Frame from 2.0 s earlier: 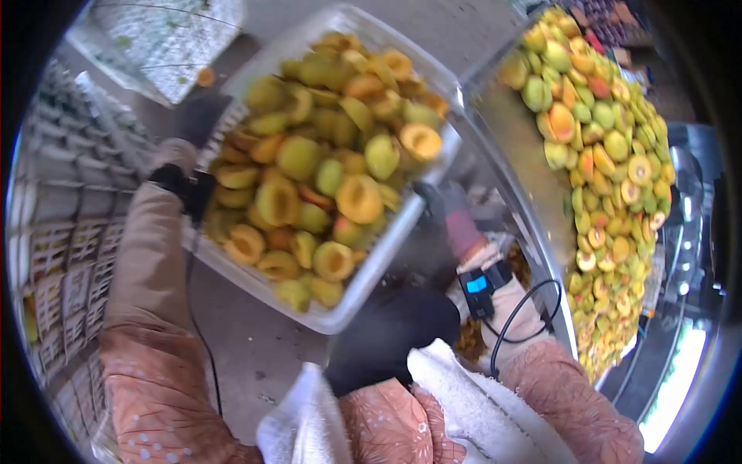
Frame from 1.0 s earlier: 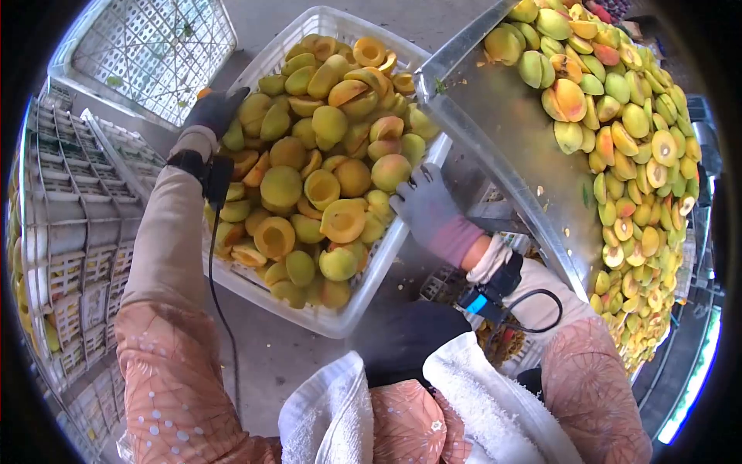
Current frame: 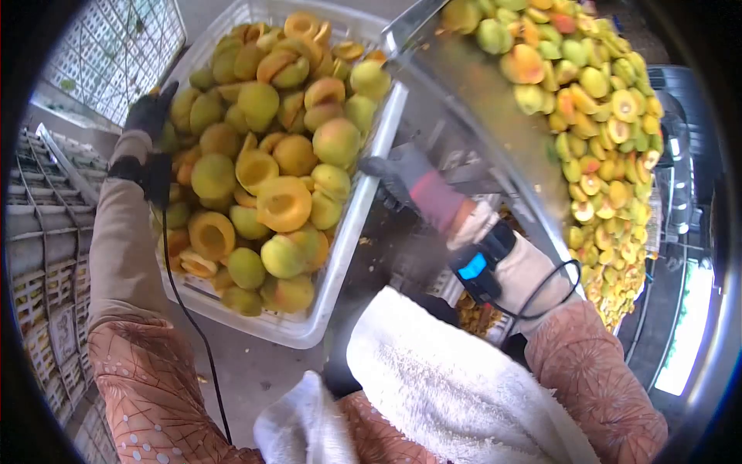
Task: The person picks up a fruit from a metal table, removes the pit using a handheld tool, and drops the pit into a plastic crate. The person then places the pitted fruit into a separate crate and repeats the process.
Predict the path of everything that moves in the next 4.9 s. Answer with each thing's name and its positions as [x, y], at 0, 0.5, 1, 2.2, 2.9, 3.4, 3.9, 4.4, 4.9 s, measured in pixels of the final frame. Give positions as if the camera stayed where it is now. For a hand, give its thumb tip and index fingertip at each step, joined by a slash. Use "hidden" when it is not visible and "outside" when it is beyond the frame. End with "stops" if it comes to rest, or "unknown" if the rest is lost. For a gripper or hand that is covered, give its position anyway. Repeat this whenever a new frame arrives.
small orange pitted peach half: [154, 97] [154, 97] [154, 97] [171, 94] [345, 9] hidden hidden hidden hidden
left hand: [173, 105]/[178, 93] [168, 116]/[171, 97] [202, 97]/[189, 85] [166, 106]/[170, 92] outside/[322, 0] [344, 214]/[351, 163] [331, 286]/[328, 253] [265, 216]/[226, 177] [214, 176]/[202, 147]
right hand: [368, 171]/[374, 178] [373, 173]/[376, 179] [394, 160]/[409, 157] [370, 116]/[375, 93] [376, 124]/[382, 104] [412, 158]/[420, 132] [523, 315]/[525, 303] [518, 313]/[519, 303] [527, 304]/[529, 293]

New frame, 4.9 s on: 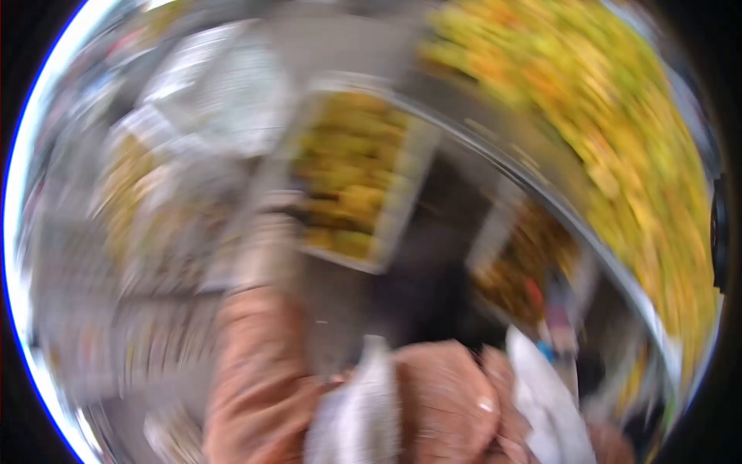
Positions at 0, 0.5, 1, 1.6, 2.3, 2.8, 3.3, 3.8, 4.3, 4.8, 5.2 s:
red-handled pitting tool: [533, 290] [539, 301] [601, 295] [618, 297] [565, 289] [598, 303] [578, 299] [571, 294] [565, 293] stops
pale yellow peach half: hidden hidden [619, 250] [611, 226] [579, 244] [591, 272] [571, 255] [571, 275] [572, 273] stops
left hand: [306, 174]/[300, 160] [377, 168]/[378, 148] [568, 209]/[570, 191] [622, 238]/[616, 209] [585, 229]/[586, 230] [595, 260]/[598, 258] [576, 255]/[581, 254] [585, 253]/[579, 251] [582, 247]/[581, 260] [579, 248]/[580, 253] [586, 251]/[584, 252]
right hand: [549, 283]/[552, 273] [540, 301]/[538, 305] [600, 311]/[604, 309] [613, 309]/[614, 305] [565, 300]/[570, 294] [592, 315]/[588, 311] [574, 313]/[575, 307] [568, 305]/[571, 304] [562, 301]/[561, 297] stops

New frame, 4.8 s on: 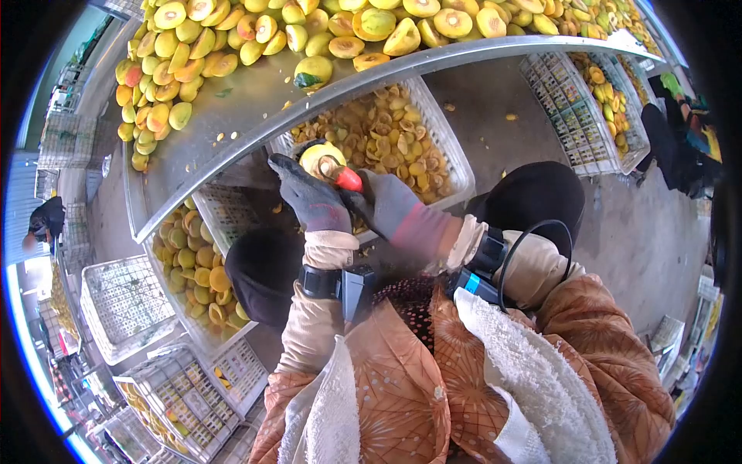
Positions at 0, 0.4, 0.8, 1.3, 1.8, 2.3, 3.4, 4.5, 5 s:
red-handled pitting tool: [347, 179] [345, 173] [352, 175] [368, 160] [364, 166] [385, 137] [356, 175] [329, 213] [384, 166]
pale yellow peach half: [321, 162] [321, 158] [332, 155] [304, 167] hidden hidden hidden hidden hidden
yellow-green peach half with a leaf: [313, 73] [313, 73] [313, 73] [313, 73] [313, 73] [284, 64] [326, 159] [316, 181] [181, 244]
left hand: [271, 159]/[303, 141] [270, 156]/[302, 136] [300, 151]/[318, 136] [250, 159]/[296, 142] [205, 141]/[195, 130] [280, 74]/[285, 54] [278, 147]/[296, 132] [258, 166]/[294, 154] [158, 228]/[162, 226]
right hand: [344, 193]/[351, 184] [347, 189]/[357, 184] [347, 192]/[357, 203] [370, 164]/[377, 205] [361, 179]/[373, 187] [376, 152]/[379, 161] [350, 190]/[351, 187] [335, 203]/[345, 229] [378, 182]/[403, 177]

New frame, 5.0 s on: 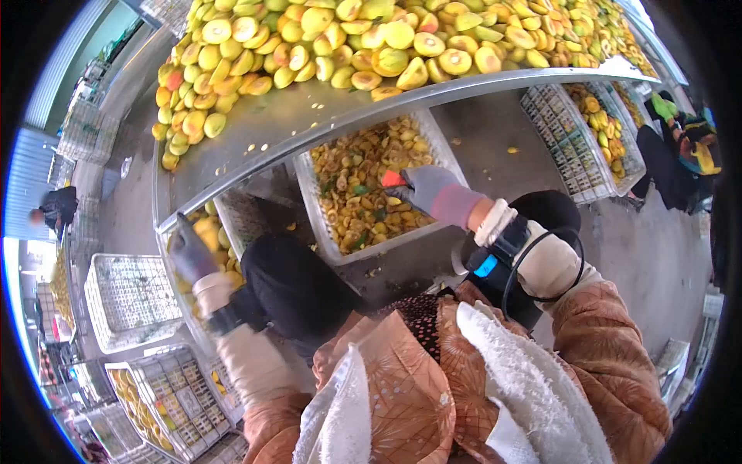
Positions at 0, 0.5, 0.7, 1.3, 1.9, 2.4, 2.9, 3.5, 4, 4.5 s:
red-handled pitting tool: [393, 180] [400, 144] [412, 132] [371, 158] [362, 177] [374, 172] [374, 176] hidden hidden hidden
yellow-orange peach half: [366, 80] [366, 80] [372, 82] [345, 143] [348, 160] [272, 182] hidden hidden hidden hidden
orange peach half: [386, 93] [386, 93] [386, 93] [386, 93] [386, 93] [386, 93] hidden hidden [300, 146] [311, 158]
left hand: [190, 212]/[192, 213] [361, 72]/[349, 61] [369, 84]/[354, 70] [316, 117]/[338, 115] [307, 133]/[335, 137] [229, 170]/[252, 166] [364, 98]/[349, 97] [389, 84]/[375, 71] [315, 152]/[306, 149] [289, 149]/[296, 146]
right hand: [388, 192]/[409, 191] [400, 159]/[417, 155] [412, 146]/[426, 144] [369, 170]/[373, 168] [359, 182]/[365, 197] [372, 173]/[386, 197] [374, 188]/[390, 191] [399, 164]/[398, 168] [391, 140]/[390, 119] [401, 133]/[397, 116]

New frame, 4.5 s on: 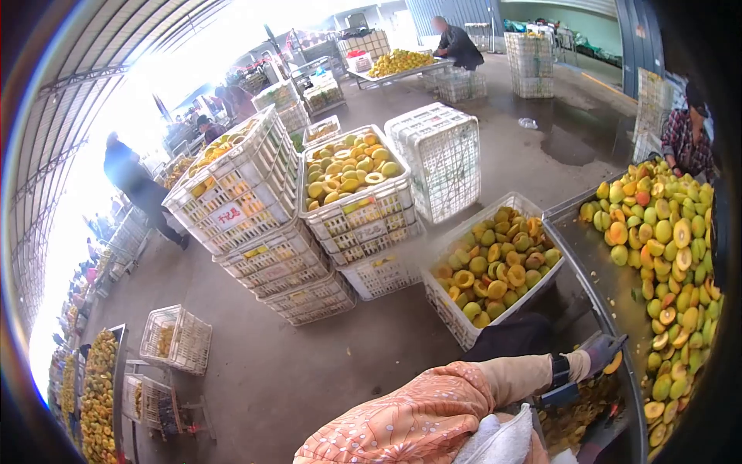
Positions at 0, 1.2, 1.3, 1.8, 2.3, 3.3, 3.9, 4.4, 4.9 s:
red-handled pitting tool: hidden [622, 409] [624, 405] [613, 409] [609, 407] [599, 404] [600, 402] [623, 406] [603, 403]
orange peach half: [612, 362] [615, 375] [618, 370] [623, 389] [621, 393] [607, 390] [606, 385] [630, 384] [613, 391]
left hand: [621, 347]/[620, 348] [618, 344]/[622, 359] [615, 339]/[621, 361] [624, 384]/[631, 379] [623, 392]/[629, 381] [615, 363]/[614, 376] [615, 363]/[615, 378] [628, 382]/[634, 373] [625, 360]/[619, 382]
right hand: [614, 412]/[625, 405] [623, 411]/[627, 397] [617, 412]/[624, 398] [609, 410]/[603, 414] [608, 407]/[598, 413] [596, 405]/[589, 408] [596, 404]/[590, 406] [623, 406]/[604, 411] [597, 407]/[594, 411]

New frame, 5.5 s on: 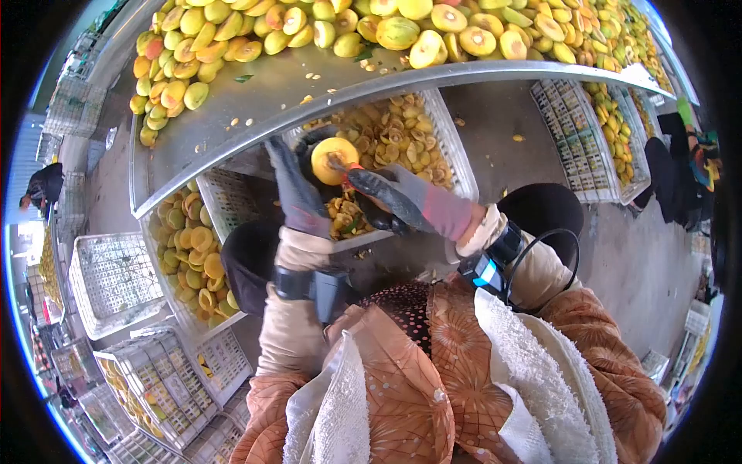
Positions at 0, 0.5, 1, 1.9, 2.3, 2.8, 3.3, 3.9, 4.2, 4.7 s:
red-handled pitting tool: [351, 173] [372, 199] [391, 154] [392, 134] [399, 119] [384, 149] [385, 155] [378, 178] [380, 158] [376, 138]
orange peach half: [334, 160] [373, 152] hidden hidden hidden hidden hidden hidden hidden hidden
yellow peach half: hidden hidden hidden hidden [294, 42] [351, 134] [355, 137] [366, 141] [274, 160] hidden
left hand: [270, 138]/[323, 130] [343, 140]/[351, 125] [172, 254]/[168, 261] [290, 55]/[265, 30] [292, 48]/[298, 30] [301, 103]/[329, 99] [318, 124]/[321, 117] [317, 104]/[358, 113] [217, 142]/[253, 134] [176, 140]/[167, 139]
right hand: [352, 188]/[362, 206] [375, 172]/[386, 222] [397, 139]/[388, 175] [393, 133]/[390, 182] [391, 130]/[385, 152] [381, 160]/[374, 174] [379, 167]/[377, 186] [388, 162]/[383, 196] [387, 146]/[389, 182] [376, 141]/[379, 167]

